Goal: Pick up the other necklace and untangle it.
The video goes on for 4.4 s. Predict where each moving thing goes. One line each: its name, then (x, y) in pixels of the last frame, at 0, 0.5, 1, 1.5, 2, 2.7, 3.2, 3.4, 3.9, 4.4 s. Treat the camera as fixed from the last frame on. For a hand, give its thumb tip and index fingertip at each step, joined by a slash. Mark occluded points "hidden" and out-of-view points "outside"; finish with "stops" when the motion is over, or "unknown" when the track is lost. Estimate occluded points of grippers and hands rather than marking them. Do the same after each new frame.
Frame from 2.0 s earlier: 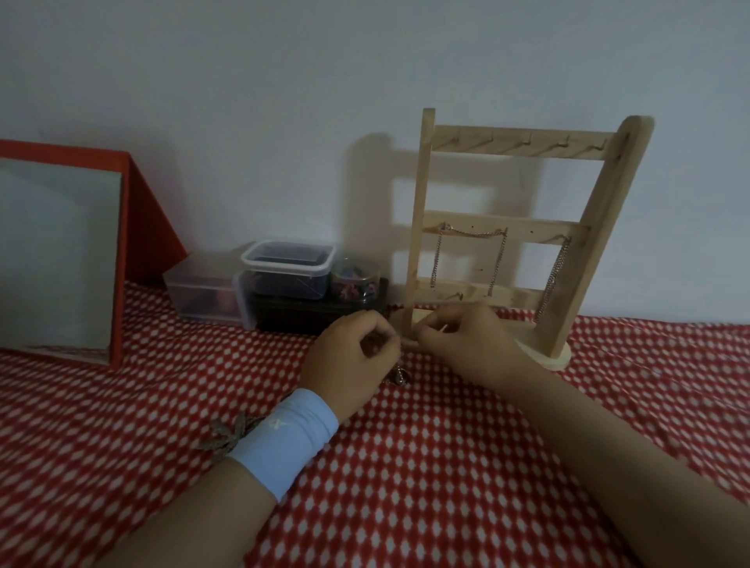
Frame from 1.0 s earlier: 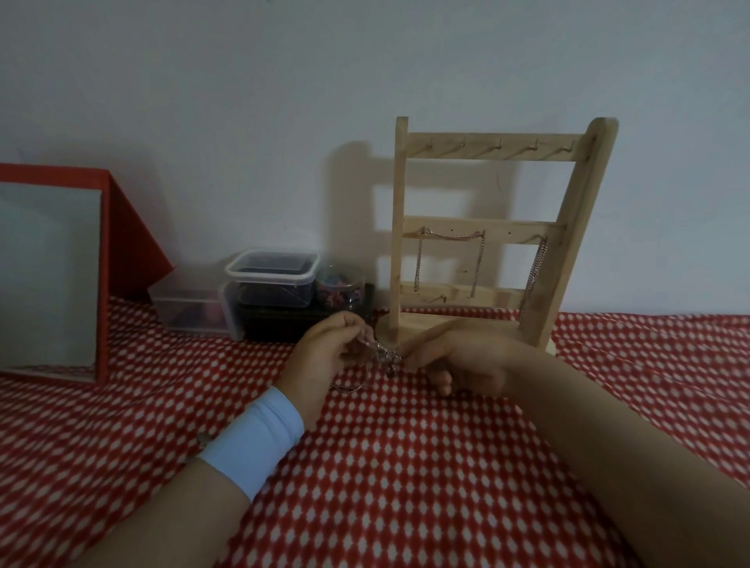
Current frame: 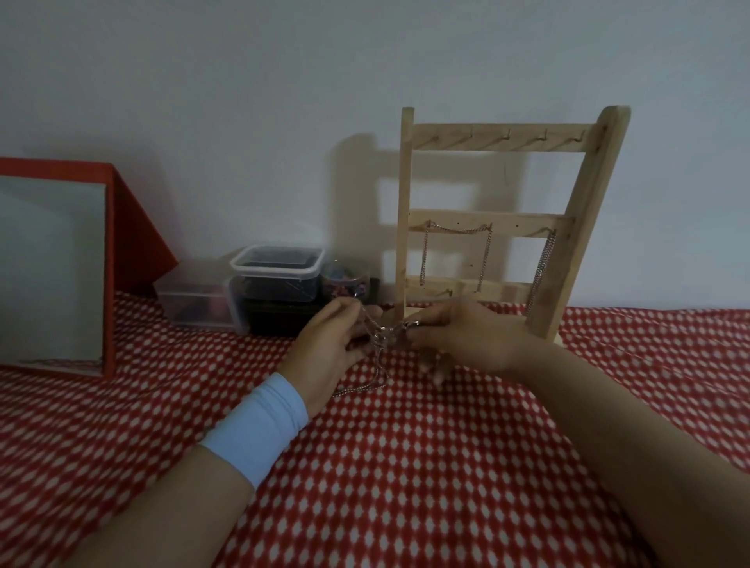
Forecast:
left hand: (361, 302)/(373, 312) (379, 341)/(397, 339) (389, 324)/(404, 337) (385, 337)/(395, 343) (387, 346)/(391, 334) (379, 343)/(383, 333) (380, 351)/(389, 336) (384, 333)/(396, 338) (377, 320)/(388, 337) (380, 322)/(377, 346)
right hand: (411, 331)/(398, 341) (427, 289)/(407, 294) (429, 299)/(407, 290) (451, 290)/(446, 296) (400, 340)/(400, 348) (399, 339)/(393, 345) (395, 340)/(394, 348) (402, 325)/(399, 341) (398, 331)/(394, 341) (395, 337)/(396, 344)

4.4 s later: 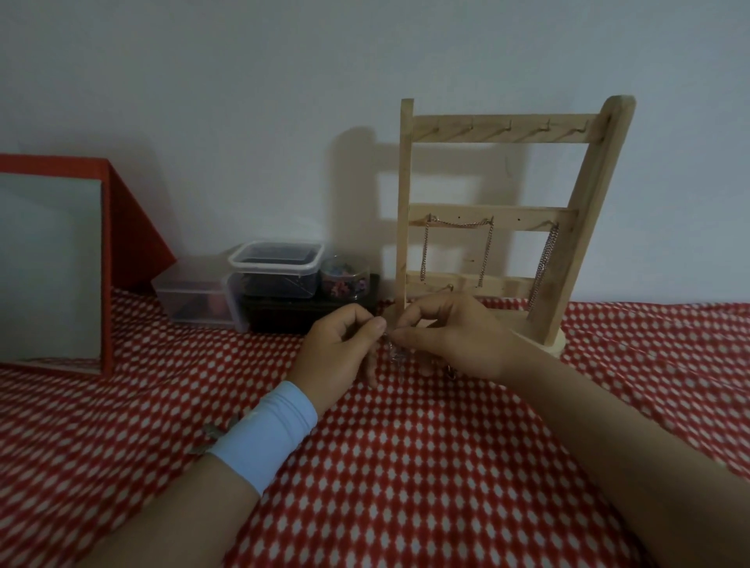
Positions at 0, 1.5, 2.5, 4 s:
tangled silver chain necklace with leaf and ring pendants: (394, 345) (403, 332) (387, 341) (386, 338)
left hand: (380, 318)/(378, 342) (376, 336)/(392, 341) (387, 324)/(401, 335) (377, 306)/(386, 316)
right hand: (395, 332)/(397, 340) (412, 297)/(405, 307) (402, 313)/(393, 306) (385, 325)/(387, 332)

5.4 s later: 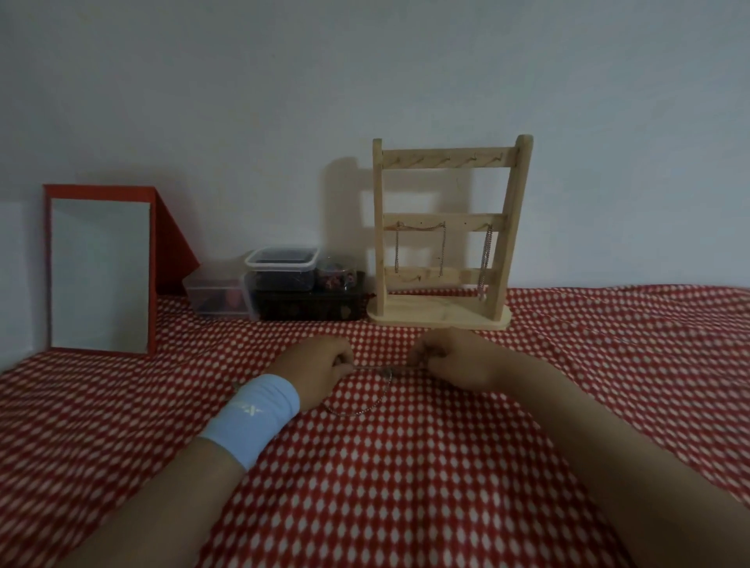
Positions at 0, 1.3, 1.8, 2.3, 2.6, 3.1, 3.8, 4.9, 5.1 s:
tangled silver chain necklace with leaf and ring pendants: (384, 375) (390, 349) (387, 349) (385, 343) (382, 344) (385, 340) (387, 345) (390, 335) (386, 338)
left hand: (354, 363)/(355, 367) (386, 341)/(391, 337) (395, 339)/(390, 333) (381, 325)/(386, 332) (379, 323)/(387, 328) (380, 328)/(390, 318) (383, 327)/(393, 329) (388, 328)/(394, 321) (382, 317)/(392, 328)
right hand: (426, 362)/(406, 366) (403, 344)/(395, 345) (400, 337)/(394, 342) (400, 325)/(396, 337) (391, 343)/(386, 335) (397, 321)/(395, 333) (392, 335)/(384, 324) (394, 315)/(396, 339) (389, 329)/(390, 346)

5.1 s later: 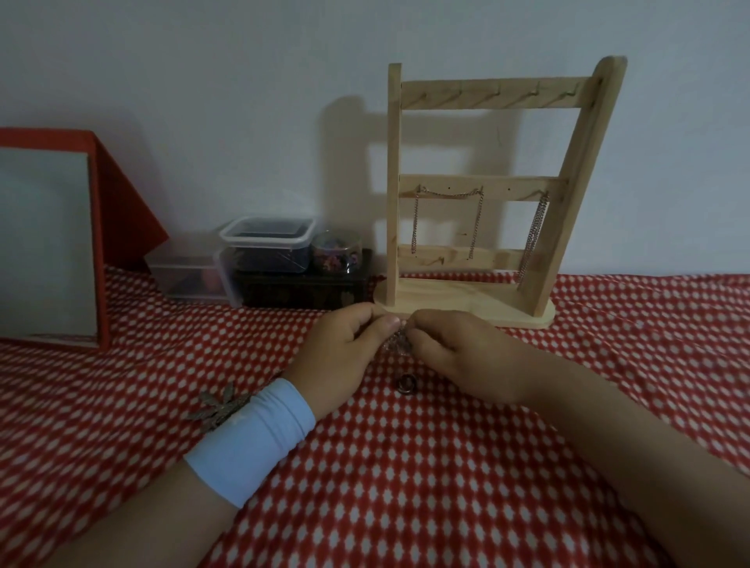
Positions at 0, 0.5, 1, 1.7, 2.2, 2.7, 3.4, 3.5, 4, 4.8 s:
left hand: (394, 315)/(407, 329) (394, 320)/(407, 343) (397, 312)/(411, 316) (394, 319)/(401, 319) (395, 316)/(394, 303) (405, 325)/(409, 322) (396, 320)/(406, 324) (404, 326)/(409, 326) (394, 327)/(399, 340) (398, 328)/(398, 329)
right hand: (403, 331)/(404, 354) (411, 339)/(407, 337) (413, 314)/(415, 311) (406, 341)/(398, 329) (403, 325)/(404, 346) (410, 305)/(406, 336) (405, 311)/(407, 340) (405, 310)/(403, 336) (409, 306)/(412, 349) (401, 326)/(396, 328)

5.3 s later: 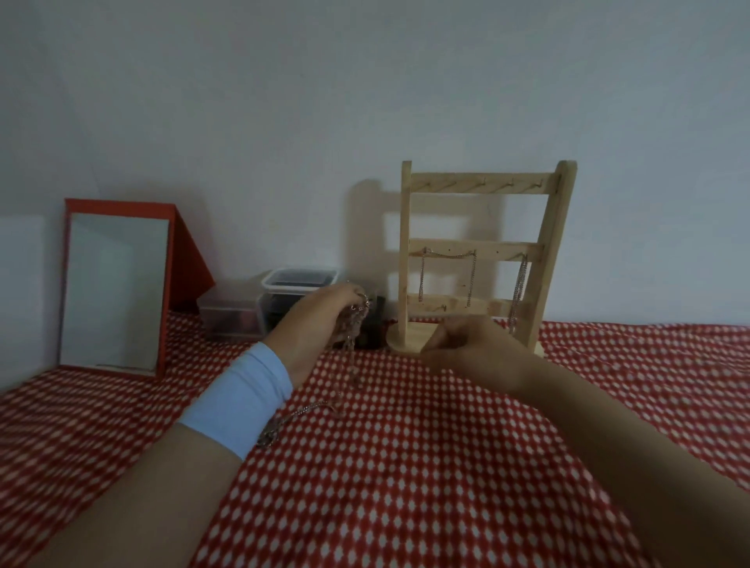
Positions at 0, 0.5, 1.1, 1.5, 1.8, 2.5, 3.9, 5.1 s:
tangled silver chain necklace with leaf and ring pendants: (353, 345) (384, 337) (377, 321) (378, 298) (370, 306) (368, 377) (380, 320) (376, 331)
left hand: (361, 296)/(374, 307) (387, 281)/(390, 292) (350, 228)/(356, 241) (320, 197)/(324, 202) (296, 204)/(301, 205) (271, 349)/(259, 352) (354, 312)/(341, 325) (374, 265)/(372, 271)
right hand: (422, 354)/(423, 363) (392, 295)/(396, 304) (401, 313)/(407, 328) (397, 285)/(393, 298) (393, 330)/(404, 351) (390, 363)/(378, 363) (407, 313)/(398, 296) (383, 337)/(379, 328)

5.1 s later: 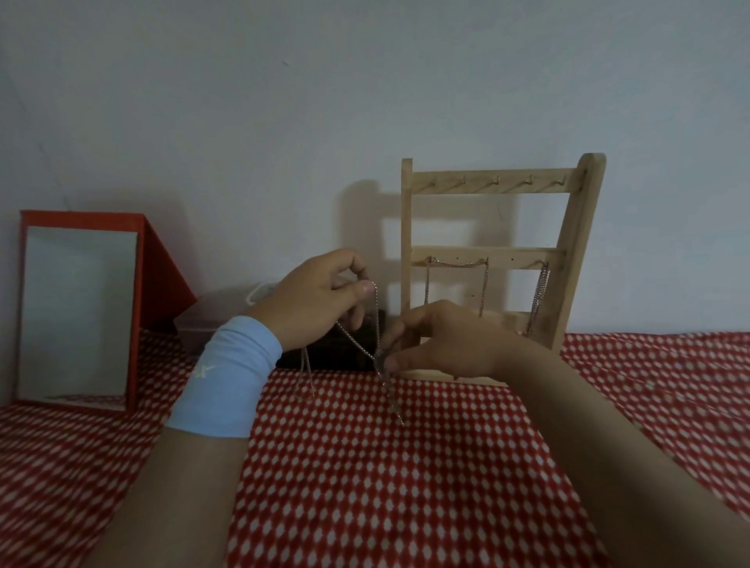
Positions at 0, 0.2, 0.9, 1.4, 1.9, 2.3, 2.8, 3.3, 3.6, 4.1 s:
tangled silver chain necklace with leaf and ring pendants: (376, 357) (374, 358) (385, 351) (385, 338) (384, 357) (385, 355) (393, 377) (386, 375) (384, 365) (389, 381)
left hand: (372, 280)/(370, 287) (361, 277)/(361, 285) (350, 290)/(348, 299) (339, 333)/(329, 342) (389, 277)/(386, 283) (362, 301)/(355, 305) (334, 369)/(336, 335) (312, 378)/(346, 345) (300, 409)/(317, 369) (413, 368)/(418, 369)
right hand: (384, 364)/(379, 353) (381, 342)/(381, 351) (399, 337)/(408, 351) (423, 276)/(417, 323) (363, 337)/(368, 356) (376, 325)/(372, 347) (395, 342)/(377, 326) (411, 356)/(404, 355) (413, 316)/(407, 325) (406, 297)/(395, 294)

